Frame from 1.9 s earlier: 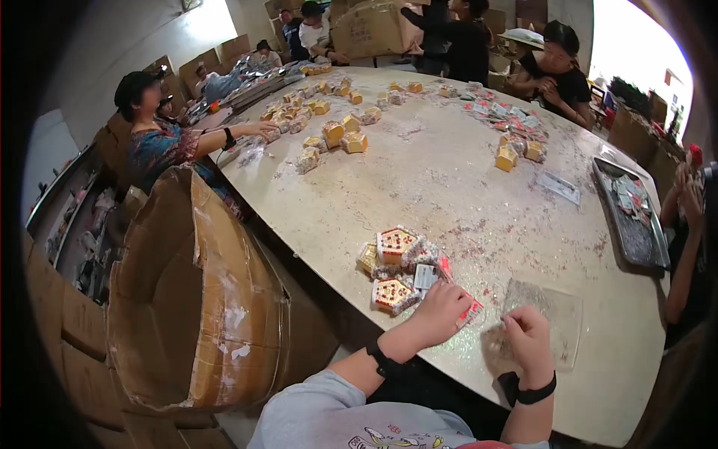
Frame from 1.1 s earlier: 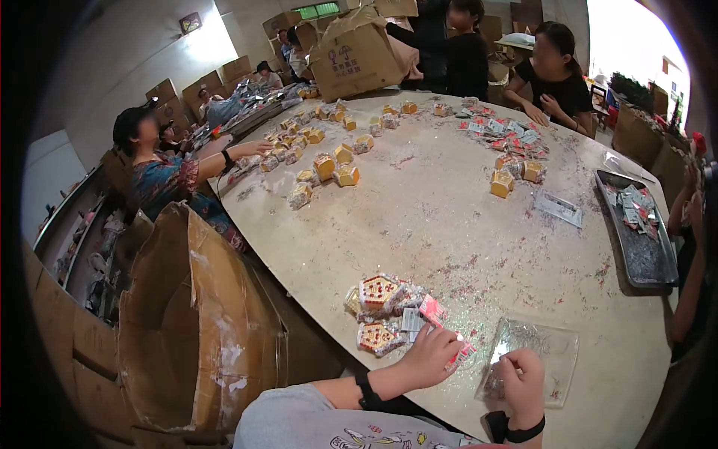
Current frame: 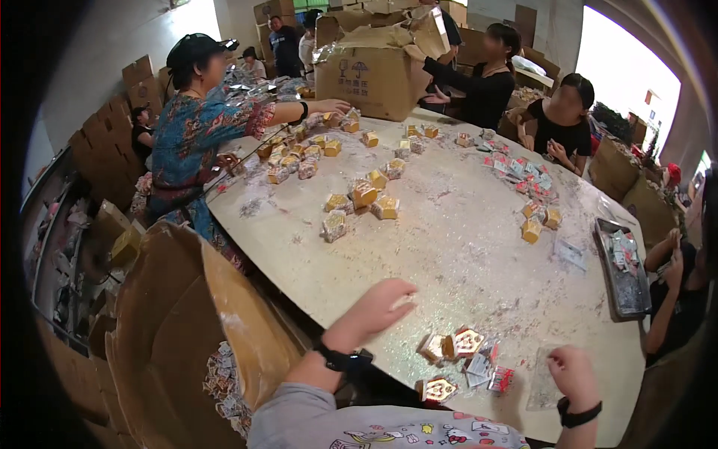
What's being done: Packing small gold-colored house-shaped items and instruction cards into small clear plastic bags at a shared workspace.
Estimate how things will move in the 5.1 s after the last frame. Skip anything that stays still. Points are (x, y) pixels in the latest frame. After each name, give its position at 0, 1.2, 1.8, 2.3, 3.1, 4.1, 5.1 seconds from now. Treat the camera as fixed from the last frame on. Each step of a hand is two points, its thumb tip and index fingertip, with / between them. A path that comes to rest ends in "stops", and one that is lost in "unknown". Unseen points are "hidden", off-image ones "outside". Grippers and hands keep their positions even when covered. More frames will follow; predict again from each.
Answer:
large cardboard box of ornaments: (370, 67) (370, 67) (370, 67) (370, 67) (365, 71) (342, 47) (342, 47)
left hand: (413, 306)/(413, 291) (319, 213)/(308, 201) (332, 282)/(319, 262) (325, 276)/(313, 264) (329, 294)/(321, 279) (404, 329)/(416, 308) (413, 325)/(433, 309)
right hand: (550, 364)/(553, 359) (522, 300)/(514, 293) (487, 241)/(485, 245) (409, 82)/(413, 82) (397, 81)/(397, 63) (589, 252)/(595, 249) (567, 275)/(563, 274)

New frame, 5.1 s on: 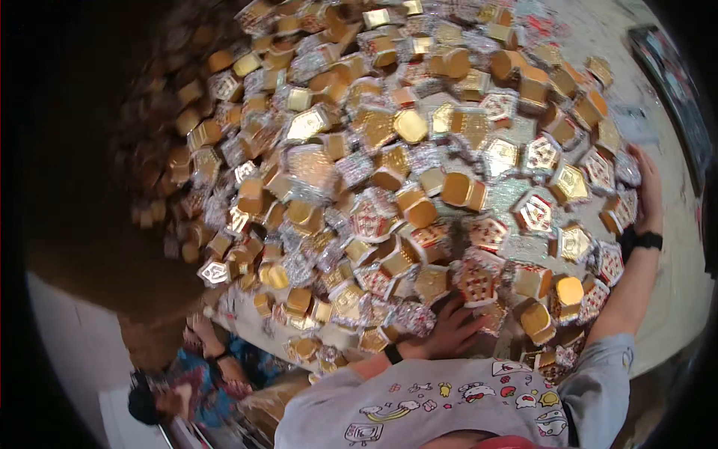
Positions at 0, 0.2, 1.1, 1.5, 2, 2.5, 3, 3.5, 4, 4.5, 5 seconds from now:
left hand: (474, 337)/(486, 318) (474, 336)/(490, 311) (432, 366)/(445, 357) (431, 348)/(437, 337) (427, 391)/(436, 368) (424, 391)/(435, 355) (443, 387)/(444, 349) unknown
right hand: (640, 154)/(631, 146) (644, 154)/(636, 146) (666, 221)/(667, 202) (543, 370)/(559, 337) (522, 361)/(529, 337) (573, 367)/(587, 348) (561, 370)/(576, 343) (570, 362)/(587, 341) (584, 346)/(585, 338) (582, 350)/(582, 344) (583, 358)/(588, 351)

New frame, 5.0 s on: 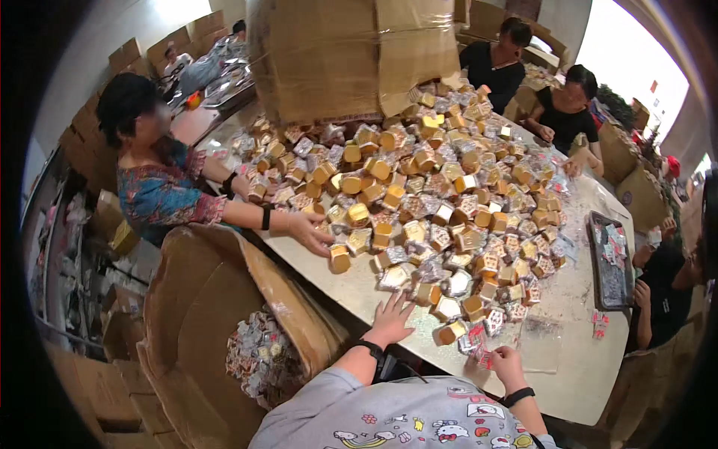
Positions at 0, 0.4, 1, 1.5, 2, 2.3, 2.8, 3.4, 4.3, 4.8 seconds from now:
gold house ornament with tag: (451, 333) (451, 333) (451, 333) (451, 333) (451, 333) (462, 335) (483, 355) (483, 355) (481, 347) (477, 341)
left hand: (412, 330)/(412, 304) (412, 333)/(413, 306) (414, 331)/(414, 305) (413, 331)/(412, 309) (406, 322)/(399, 300) (461, 342)/(460, 323) (501, 338)/(501, 335) (498, 350)/(499, 345) (482, 351)/(486, 339) (472, 339)/(479, 323)
right hand: (493, 356)/(495, 357) (487, 354)/(491, 355) (502, 348)/(502, 346) (507, 346)/(507, 346) (515, 339)/(512, 335) (511, 346)/(506, 341) (531, 340)/(526, 334) (529, 347)/(529, 338) (528, 358)/(529, 349) (530, 352)/(530, 344)

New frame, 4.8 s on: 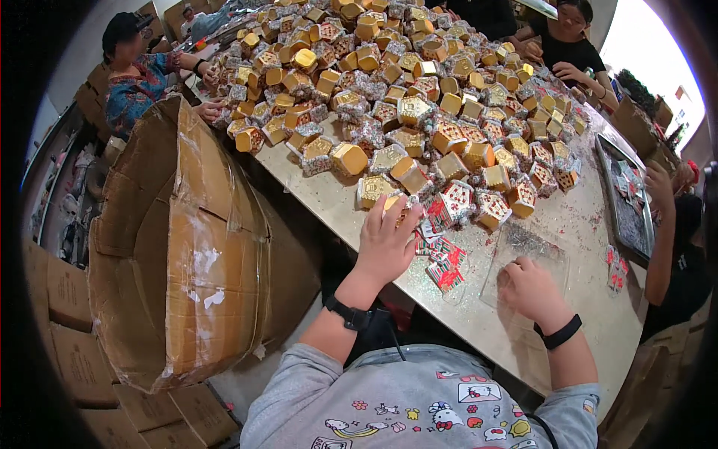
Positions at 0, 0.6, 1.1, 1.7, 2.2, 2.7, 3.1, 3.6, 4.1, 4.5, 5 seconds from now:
gold house ornament with tag: (395, 211) (378, 203) (380, 194) (392, 195) (447, 247) (445, 251) hidden hidden hidden hidden (439, 272)
left hand: (414, 240)/(418, 208) (384, 219)/(366, 184) (390, 212)/(360, 174) (396, 217)/(375, 175) (445, 266)/(442, 213) (252, 154)/(230, 154) (213, 137)/(216, 135) (254, 111)/(238, 110) (275, 105)/(257, 105) (244, 117)/(240, 120) (323, 225)/(308, 201)
right hand: (508, 287)/(510, 275) (506, 286)/(509, 274) (506, 284)/(509, 273) (505, 283)/(508, 272) (470, 281)/(488, 221) (494, 234)/(494, 221) (518, 152)/(513, 140) (340, 69)/(330, 64) (345, 98)/(335, 90) (446, 124)/(435, 109) (549, 336)/(551, 310)

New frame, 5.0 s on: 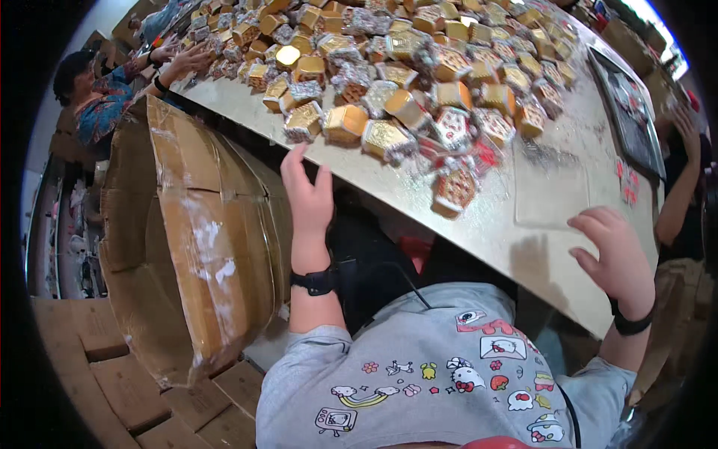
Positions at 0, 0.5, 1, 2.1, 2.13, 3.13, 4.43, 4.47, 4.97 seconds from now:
gold house ornament with tag: (454, 187) (454, 187) (454, 187) (482, 41) (485, 34) (458, 159) stops
gold house ornament with tag: (452, 128) (452, 128) (452, 128) (359, 86) (365, 83) (407, 168) (393, 143) (390, 140) (384, 148)
clear plastic bag of metal pins: (552, 186) (552, 186) (552, 186) (552, 186) (552, 186) (552, 186) (552, 186) (552, 186) (565, 207)
left hand: (323, 167)/(303, 146) (430, 175)/(439, 147) (437, 117)/(430, 112) (365, 19)/(358, 11) (373, 19)/(365, 14) (353, 11)/(362, 19) (432, 188)/(438, 177) (430, 182)/(437, 171) (437, 190)/(453, 178)
right hand: (579, 254)/(578, 226) (553, 242)/(552, 230) (542, 221)/(542, 206) outside outside (478, 120)/(471, 108) (567, 194)/(569, 186) (565, 191)/(567, 184) (516, 199)/(511, 175)

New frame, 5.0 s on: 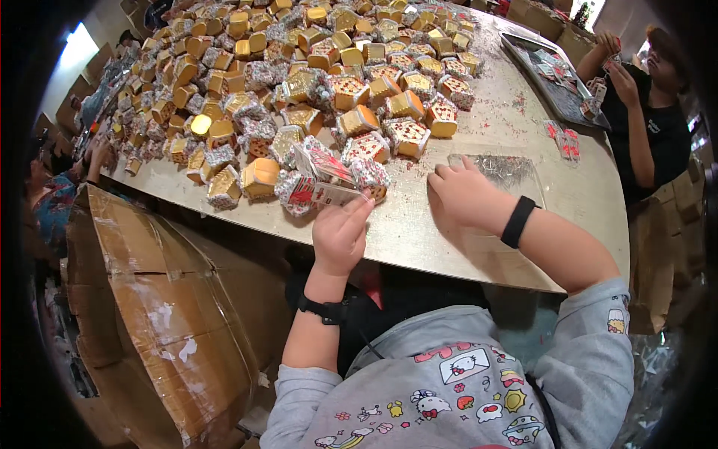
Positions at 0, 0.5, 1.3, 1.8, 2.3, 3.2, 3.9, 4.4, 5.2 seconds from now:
small metal pin: hidden hidden hidden (437, 214) (477, 200) (366, 210) (350, 245) (338, 267) (346, 261)
left hand: (362, 219)/(373, 202) (353, 217)/(368, 200) (357, 218)/(368, 199) (359, 222)/(375, 204) (366, 218)/(379, 200) (352, 235)/(347, 207) (345, 251)/(342, 243) (345, 275)/(333, 274) (343, 265)/(343, 245)
right hand: (449, 200)/(437, 179) (454, 268)/(449, 238) (427, 254)/(434, 215) (441, 232)/(443, 232) (480, 201)/(479, 198) (382, 212)/(372, 197) (360, 246)/(354, 238) (345, 265)/(338, 263) (349, 264)/(338, 267)

